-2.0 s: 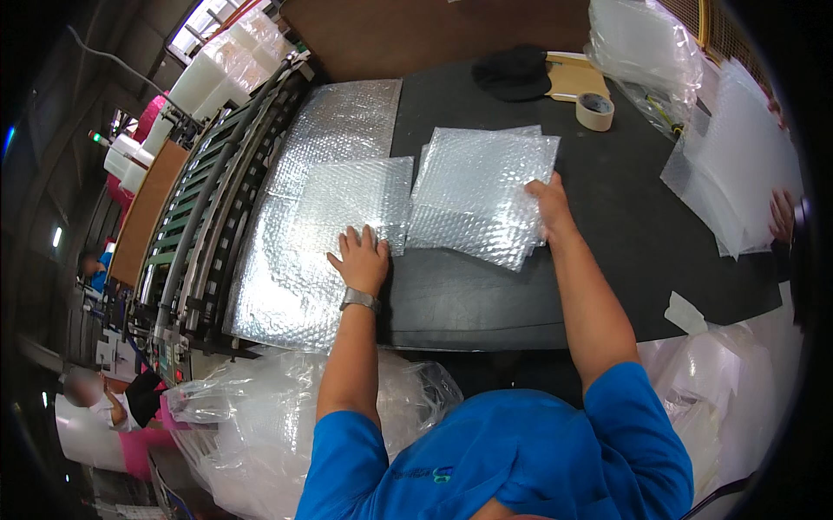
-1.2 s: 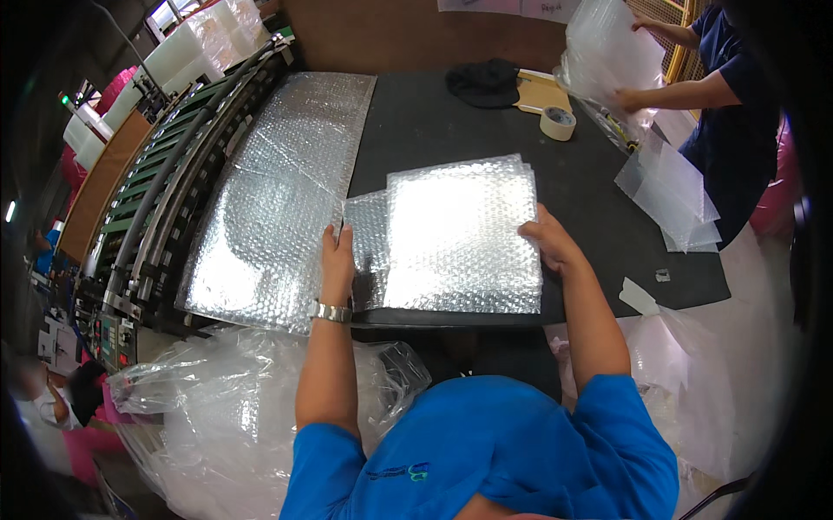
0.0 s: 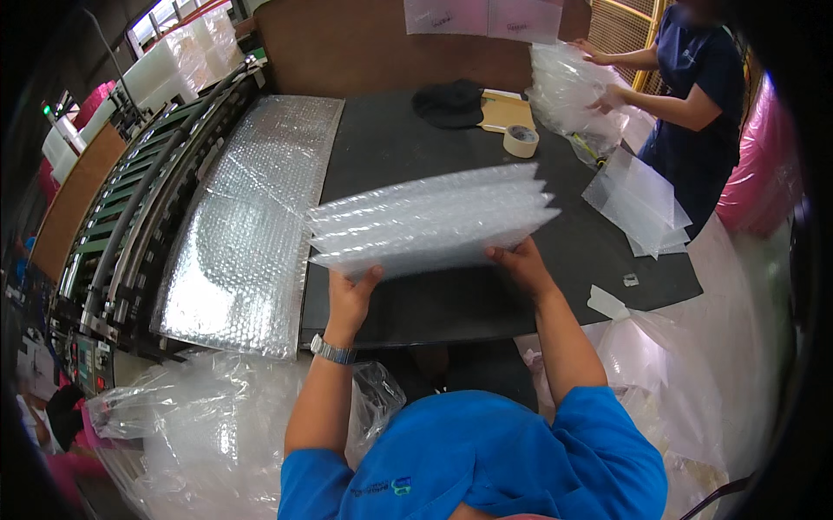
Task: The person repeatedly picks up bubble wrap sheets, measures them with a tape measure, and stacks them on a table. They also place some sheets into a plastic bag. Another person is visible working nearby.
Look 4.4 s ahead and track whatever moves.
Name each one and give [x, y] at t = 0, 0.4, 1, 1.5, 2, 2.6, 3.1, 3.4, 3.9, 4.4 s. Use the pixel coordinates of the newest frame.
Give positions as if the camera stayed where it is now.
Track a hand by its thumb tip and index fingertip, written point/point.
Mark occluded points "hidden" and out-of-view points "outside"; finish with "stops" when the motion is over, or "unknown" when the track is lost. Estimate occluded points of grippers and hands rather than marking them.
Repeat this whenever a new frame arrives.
stack of bubble wrap sheets: [432, 224] [420, 222] [418, 214] [372, 198] [375, 199] [703, 351] [611, 450] hidden hidden hidden
bubble wrap sheet: hidden [315, 202] [315, 202] [315, 202] [315, 202] [315, 202] [315, 202] [355, 213] [390, 207] [360, 236]
left hand: [377, 267]/[351, 242] [396, 270]/[330, 205] [382, 258]/[363, 234] [333, 237]/[346, 230] [342, 239]/[362, 233] [415, 280]/[398, 247] [404, 281]/[393, 255] [387, 261]/[373, 237] [379, 261]/[372, 242] [429, 302]/[432, 272]
right hand: [488, 252]/[492, 222] [503, 228]/[498, 189] [476, 222]/[479, 191] [534, 210]/[530, 196] [510, 243]/[496, 229] [698, 402]/[694, 381] [613, 483]/[611, 496] [684, 366]/[689, 364] [439, 205]/[449, 203] [427, 231]/[438, 207]

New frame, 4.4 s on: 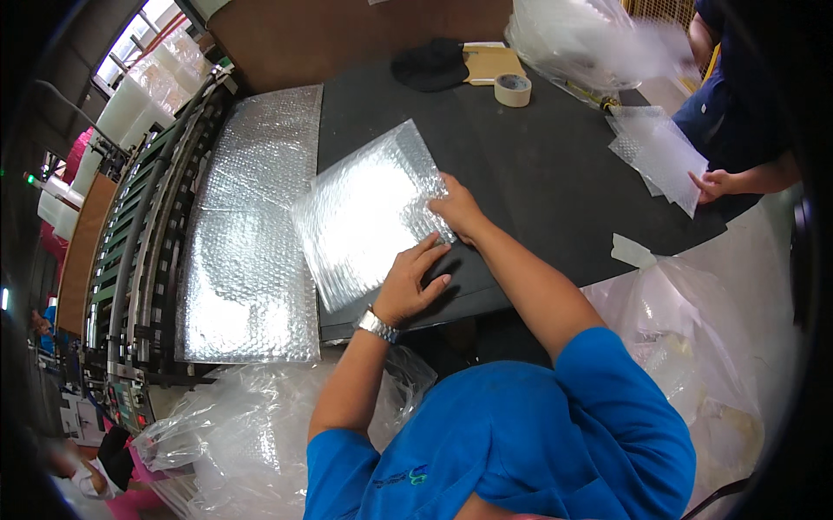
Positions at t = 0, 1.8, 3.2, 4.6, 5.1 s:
bubble wrap sheet: [371, 214] [405, 201] hidden hidden hidden
bubble wrap sheet: hidden [202, 206] [384, 199] [380, 204] [380, 204]
left hand: [444, 278]/[442, 246] [381, 261]/[357, 238] [382, 258]/[368, 240] stops
right hand: [431, 203]/[439, 175] [499, 218]/[494, 202] [675, 438]/[670, 439] [746, 396]/[737, 424] [742, 405]/[733, 418]

